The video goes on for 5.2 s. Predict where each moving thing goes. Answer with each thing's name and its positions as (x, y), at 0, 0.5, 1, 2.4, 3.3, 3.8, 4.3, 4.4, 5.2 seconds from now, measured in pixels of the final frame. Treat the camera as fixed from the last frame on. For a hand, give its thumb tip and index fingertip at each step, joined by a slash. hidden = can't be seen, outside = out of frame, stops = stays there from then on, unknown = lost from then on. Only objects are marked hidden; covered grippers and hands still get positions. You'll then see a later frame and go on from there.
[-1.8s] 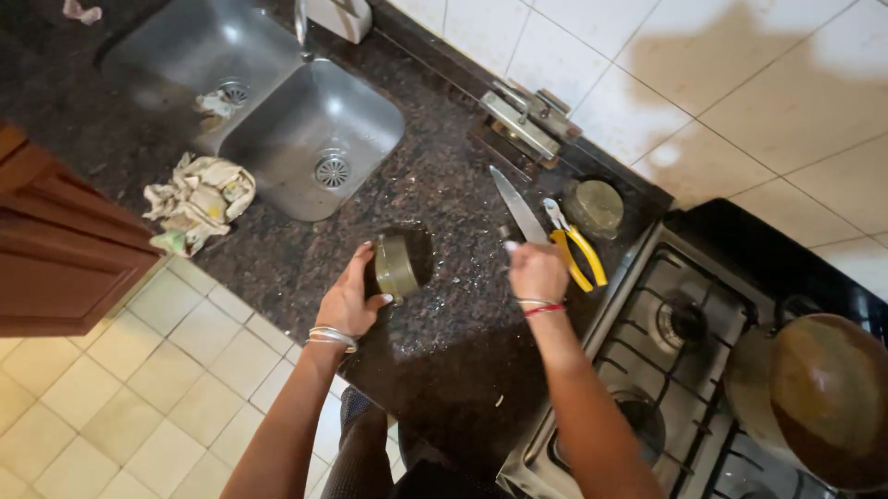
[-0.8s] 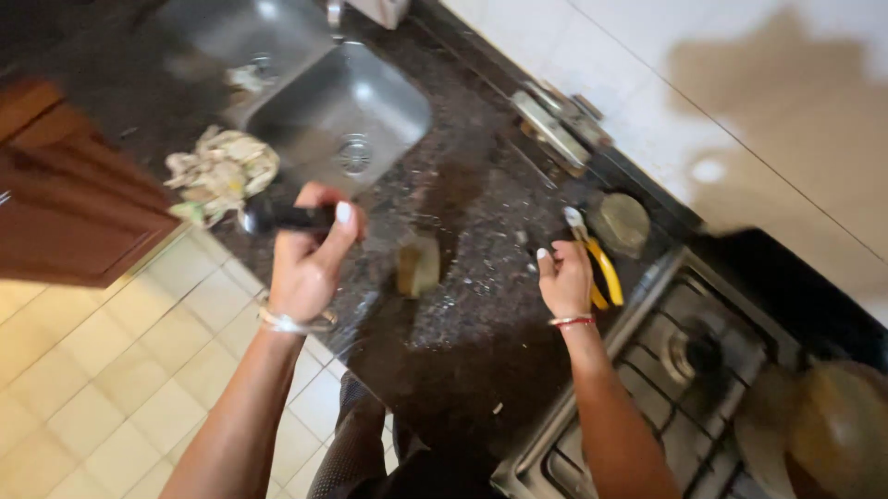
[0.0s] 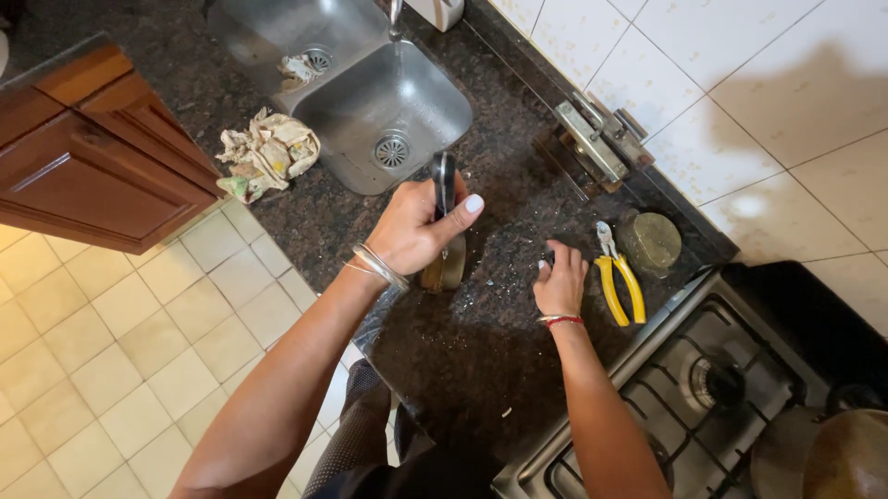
large kitchen knife with black handle: (444, 213) (458, 219) (460, 221) (482, 196) (483, 203) (486, 203) (477, 197) (483, 195) (393, 230)
small dark metal tool: (548, 258) (550, 257) (549, 257) (560, 231) (508, 151) (567, 108) (534, 132) (586, 88) (566, 241)
left hand: (480, 200)/(464, 211) (493, 213)/(475, 219) (494, 215)/(475, 218) (510, 211)/(484, 207) (503, 218)/(482, 212) (505, 218)/(477, 209) (502, 214)/(479, 206) (503, 216)/(475, 211) (424, 207)/(414, 211)
right hand: (545, 266)/(549, 243) (544, 266)/(549, 243) (543, 266)/(549, 242) (567, 237)/(570, 220) (492, 158)/(489, 98) (540, 115)/(552, 64) (525, 142)/(532, 101) (510, 153)/(520, 115) (562, 244)/(567, 230)

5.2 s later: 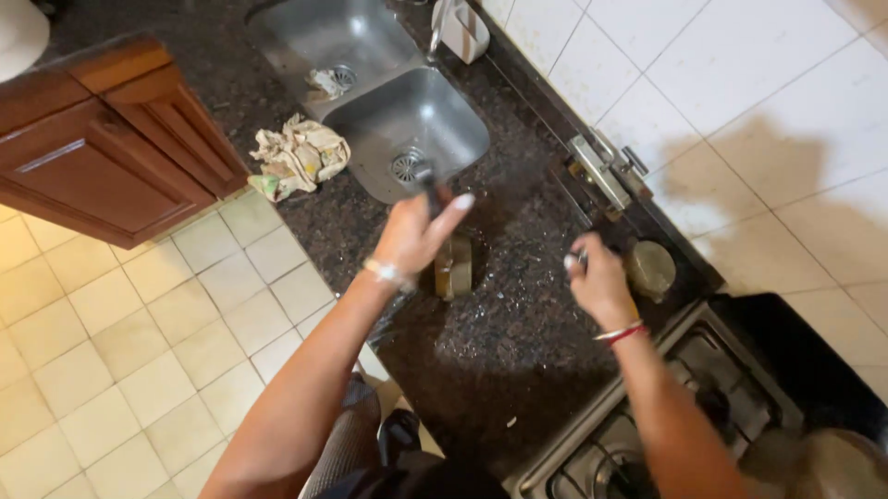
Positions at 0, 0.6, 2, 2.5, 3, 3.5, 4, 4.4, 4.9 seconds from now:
large kitchen knife with black handle: (438, 229) (489, 330) (504, 331) (501, 328) (509, 309) (509, 309) (499, 317) (503, 349) (481, 355)
dented olive-gold tin can: (454, 268) (454, 268) (435, 245) (430, 240) (430, 247) (432, 252) (437, 257) stops
small dark metal tool: (579, 258) (534, 252) stops
left hand: (471, 210)/(457, 214) (487, 373)/(502, 345) (453, 266)/(415, 238) (450, 257)/(411, 231) (445, 269)/(417, 235) (447, 277)/(421, 238) (450, 284)/(424, 242) (460, 272)/(424, 241) (464, 277)/(420, 240)
right hand: (576, 259)/(582, 248) (526, 326)/(500, 319) (518, 365)/(535, 380) (518, 364)/(533, 384) (521, 349)/(537, 366) (518, 346)/(535, 362) (514, 346)/(522, 373) (512, 388)/(526, 407) (492, 392)/(510, 413)

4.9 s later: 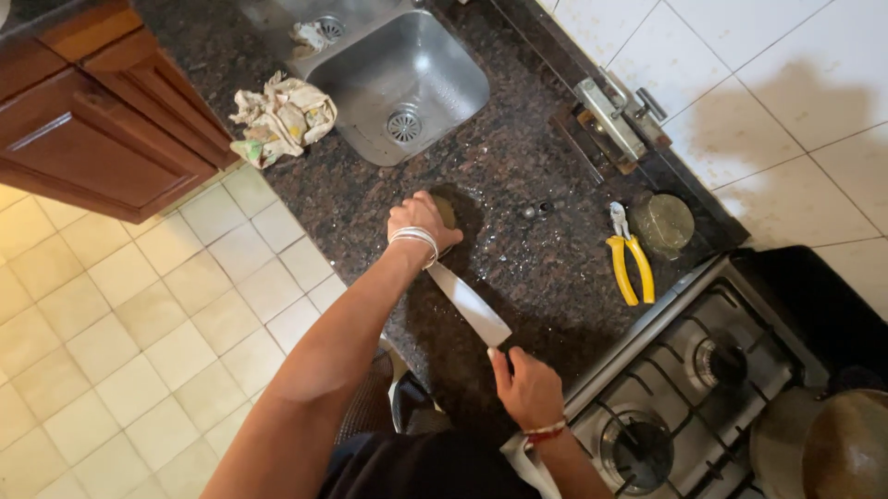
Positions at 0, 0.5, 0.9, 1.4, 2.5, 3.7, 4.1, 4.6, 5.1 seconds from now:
large kitchen knife with black handle: (481, 319) (477, 314) (484, 310) (540, 298) (515, 238) (521, 237) (537, 271) (507, 263) (495, 249)
dented olive-gold tin can: (440, 215) (440, 214) (433, 206) (374, 222) (451, 269) (432, 236) (424, 235) stops
left hand: (464, 238)/(416, 200) (466, 234)/(415, 203) (461, 219)/(412, 198) (351, 196)/(378, 196) (462, 259)/(451, 245) (446, 250)/(424, 208) (413, 247)/(425, 208) stops
right hand: (494, 356)/(513, 376) (490, 342)/(508, 367) (499, 344)/(516, 359) (545, 338)/(556, 353) (420, 295)/(464, 239) (514, 287)/(535, 277) (566, 322)/(565, 298) (564, 306)/(546, 281) (550, 284)/(531, 262)

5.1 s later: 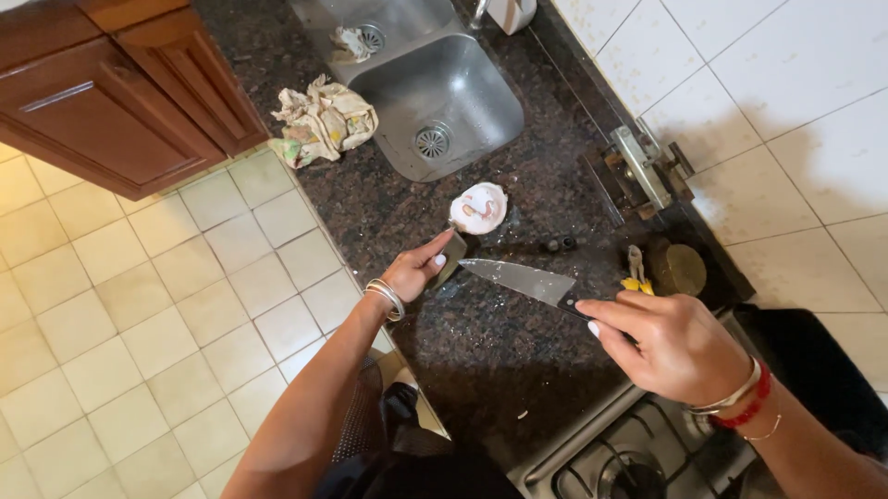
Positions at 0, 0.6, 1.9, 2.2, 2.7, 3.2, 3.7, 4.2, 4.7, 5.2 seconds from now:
large kitchen knife with black handle: (542, 286) (531, 263) (560, 320) (554, 329) (545, 331) (553, 321) (555, 323) (573, 336) (592, 317) (573, 260)
dented olive-gold tin can: (447, 258) (444, 260) (439, 243) (404, 233) stops
round metal can lid: hidden hidden (451, 275) (451, 275) (459, 269) (459, 272) (462, 287) (460, 282) (467, 283) (512, 303)
left hand: (439, 260)/(451, 232) (437, 259)/(449, 231) (425, 256)/(438, 236) (383, 220)/(384, 202) (465, 293)/(450, 248) (463, 296)/(444, 249) (437, 305)/(472, 259) (464, 304)/(438, 252) (467, 306)/(453, 247) (498, 291)/(499, 288)
right hand: (597, 328)/(579, 304) (585, 287)/(563, 277) (592, 371)/(578, 346) (582, 390)/(570, 365) (565, 399)/(556, 375) (563, 392)/(555, 369) (573, 389)/(562, 368) (582, 399)/(569, 377) (574, 377)/(571, 357) (524, 292)/(527, 279)

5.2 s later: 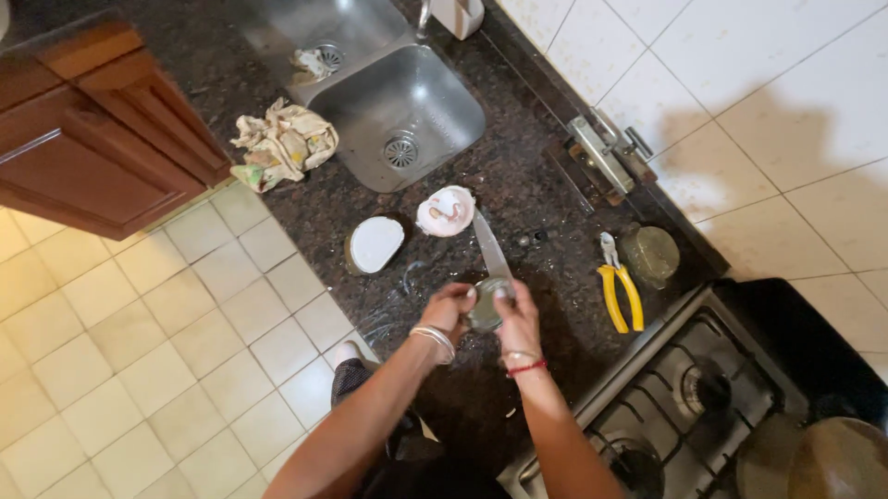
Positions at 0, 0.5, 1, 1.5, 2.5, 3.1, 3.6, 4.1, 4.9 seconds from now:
dented olive-gold tin can: (375, 245) (375, 245) (381, 248) (402, 256) (441, 258) stops
small dark metal tool: (531, 238) (531, 238) (531, 238) (529, 223) (459, 250) (457, 261) (498, 239) (475, 216) (453, 235)
round metal can lid: (488, 302) (513, 273) hidden hidden (562, 304) stops
smooth white round block: (376, 244) (376, 244) (383, 246) (405, 250) (441, 255) stops
left hand: (475, 292)/(476, 289) (454, 243)/(503, 252) (390, 246)/(357, 227) (400, 249)/(384, 241) (423, 225)/(446, 232) stops
right hand: (497, 290)/(500, 277) (500, 282)/(522, 257) (538, 277)/(547, 250) (525, 231)/(527, 212) (457, 254)/(454, 228) (468, 259)/(471, 236) (492, 254)/(505, 225) (474, 225)/(480, 197) (460, 244)/(455, 214)

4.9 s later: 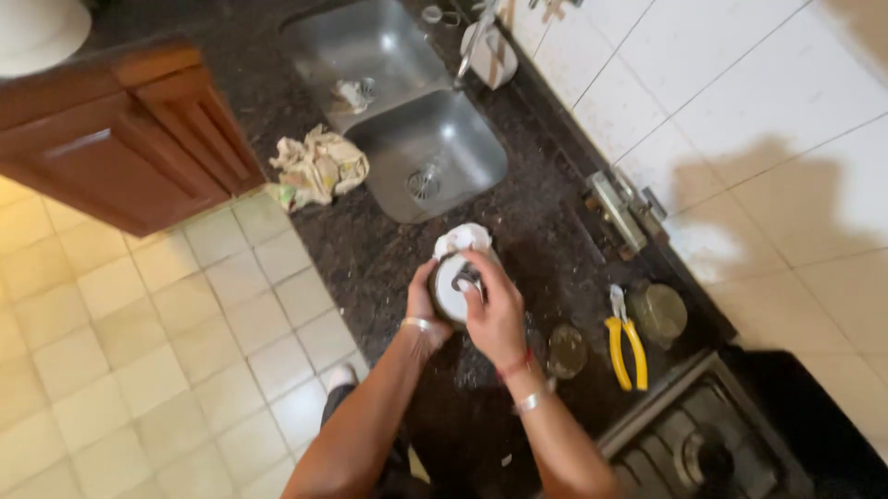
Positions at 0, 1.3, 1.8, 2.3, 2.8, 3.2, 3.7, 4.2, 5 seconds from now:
large kitchen knife with black handle: (511, 308) (511, 308) (511, 308) (511, 308) (512, 318) (496, 371) (515, 347) (511, 279) (486, 338)
dented olive-gold tin can: (452, 288) (457, 295) (559, 354) (568, 341) (449, 321) (432, 309) (427, 315) (453, 312) (459, 297)
smooth white round block: (454, 288) (464, 294) (497, 296) (537, 271) stops
left hand: (438, 259)/(459, 266) (440, 260)/(459, 267) (475, 264)/(503, 265) (514, 256)/(509, 256) (434, 284)/(440, 306) (412, 277)/(409, 297) (426, 280)/(422, 283) (412, 275)/(439, 293) (456, 284)/(446, 306)
right hand: (474, 286)/(472, 258) (472, 302)/(507, 273) (535, 348)/(583, 337) (538, 343)/(606, 328) (502, 358)/(520, 353) (519, 400)/(527, 412) (523, 376)/(530, 384) (472, 323)/(474, 321) (486, 365)/(499, 377)

